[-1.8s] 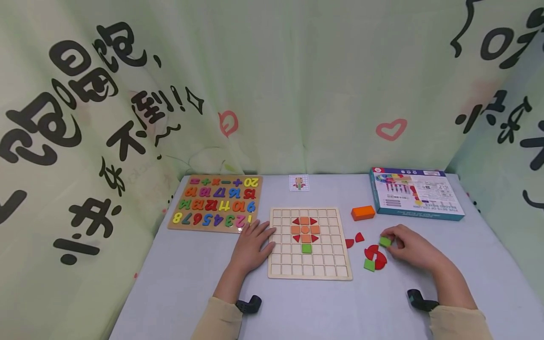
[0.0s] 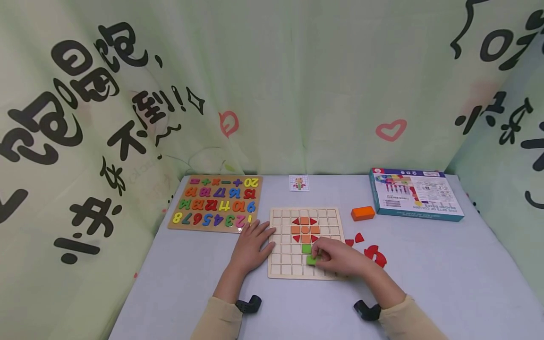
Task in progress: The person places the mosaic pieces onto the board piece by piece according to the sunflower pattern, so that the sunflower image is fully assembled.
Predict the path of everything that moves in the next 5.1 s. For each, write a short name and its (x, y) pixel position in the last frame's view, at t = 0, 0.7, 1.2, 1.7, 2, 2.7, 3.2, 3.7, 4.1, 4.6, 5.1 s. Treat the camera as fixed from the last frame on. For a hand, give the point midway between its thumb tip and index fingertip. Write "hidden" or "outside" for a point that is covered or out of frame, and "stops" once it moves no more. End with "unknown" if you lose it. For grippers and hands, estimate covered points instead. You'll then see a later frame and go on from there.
green square tile: (369, 265) (369, 265) (369, 265) (369, 265) (369, 265) (369, 265) (367, 265) (364, 264) (363, 264) (362, 263) (354, 254)
right hand: (320, 259) (318, 258) (317, 258) (315, 259) (317, 258) (366, 251) (376, 261) (373, 263) (372, 265) (369, 263) (361, 254)

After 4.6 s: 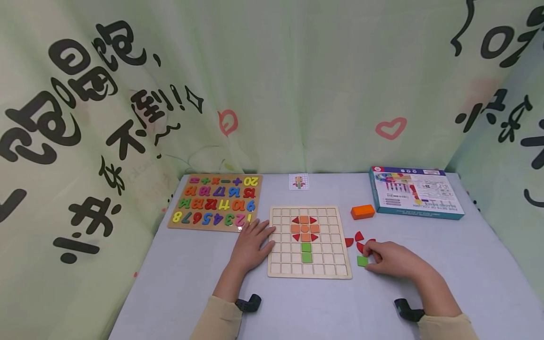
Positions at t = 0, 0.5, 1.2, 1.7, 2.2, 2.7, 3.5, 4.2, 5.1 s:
green square tile: (362, 262) (354, 252) (323, 259) (311, 269) stops
right hand: (369, 262) (361, 253) (331, 259) (319, 268) (317, 268) (317, 268) (317, 268) (349, 243) (353, 241)

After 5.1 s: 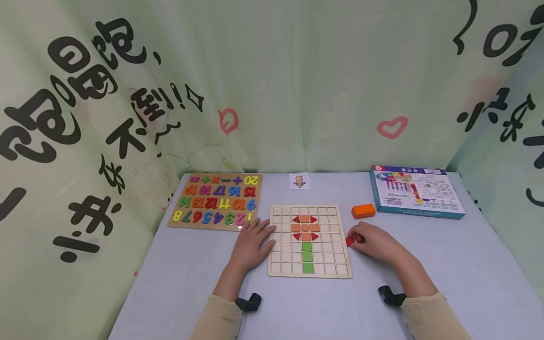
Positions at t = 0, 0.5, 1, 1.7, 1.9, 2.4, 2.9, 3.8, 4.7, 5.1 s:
red quarter-circle tile: (349, 241) (350, 241) (349, 241) (330, 250) (326, 252) (319, 255) stops
right hand: (354, 241) (355, 241) (354, 241) (335, 250) (331, 253) (324, 256) (323, 257) (324, 256) (329, 249) (353, 236)

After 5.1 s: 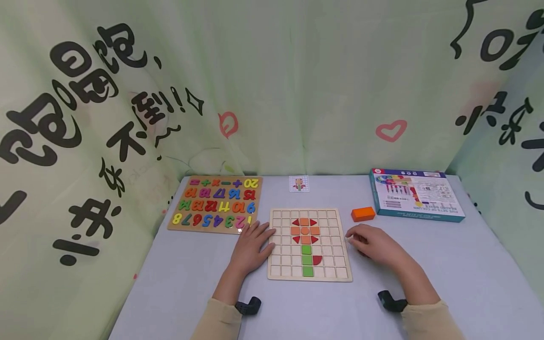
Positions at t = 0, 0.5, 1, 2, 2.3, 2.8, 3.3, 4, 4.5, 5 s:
red quarter-circle tile: (359, 238) (359, 238) (359, 238) (359, 237) (359, 235) (348, 236) (329, 244) (318, 250) stops
right hand: (353, 239) (365, 236) (364, 237) (365, 236) (365, 235) (355, 236) (338, 242) (326, 248) stops

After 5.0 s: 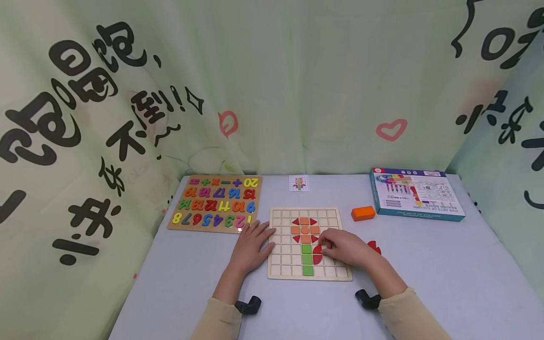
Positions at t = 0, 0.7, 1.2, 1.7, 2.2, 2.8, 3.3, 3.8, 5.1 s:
red quarter-circle tile: (378, 250) (378, 250) (378, 250) (378, 252) (382, 249) (381, 244) (383, 243) (378, 237) (329, 247)
right hand: (326, 247) (352, 236) (374, 238) (378, 247) (383, 249) (384, 244) (384, 244) (378, 238) (331, 247)

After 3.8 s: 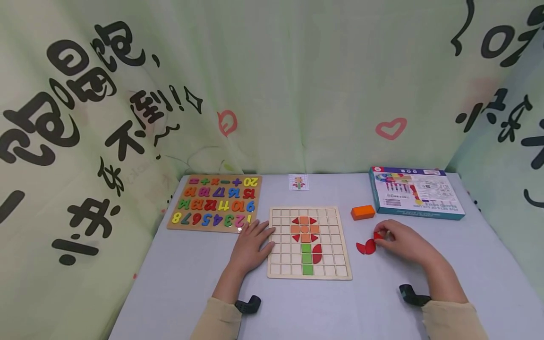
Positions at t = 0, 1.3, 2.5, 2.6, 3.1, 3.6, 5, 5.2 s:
red quarter-circle tile: (377, 236) (328, 246) stops
red quarter-circle tile: (360, 248) (360, 248) (360, 248) (360, 248) (360, 248) (361, 247) (349, 241) (343, 242)
right hand: (377, 237) (331, 247) (331, 245) (334, 243) (362, 239) (366, 246) (356, 242) (349, 243)

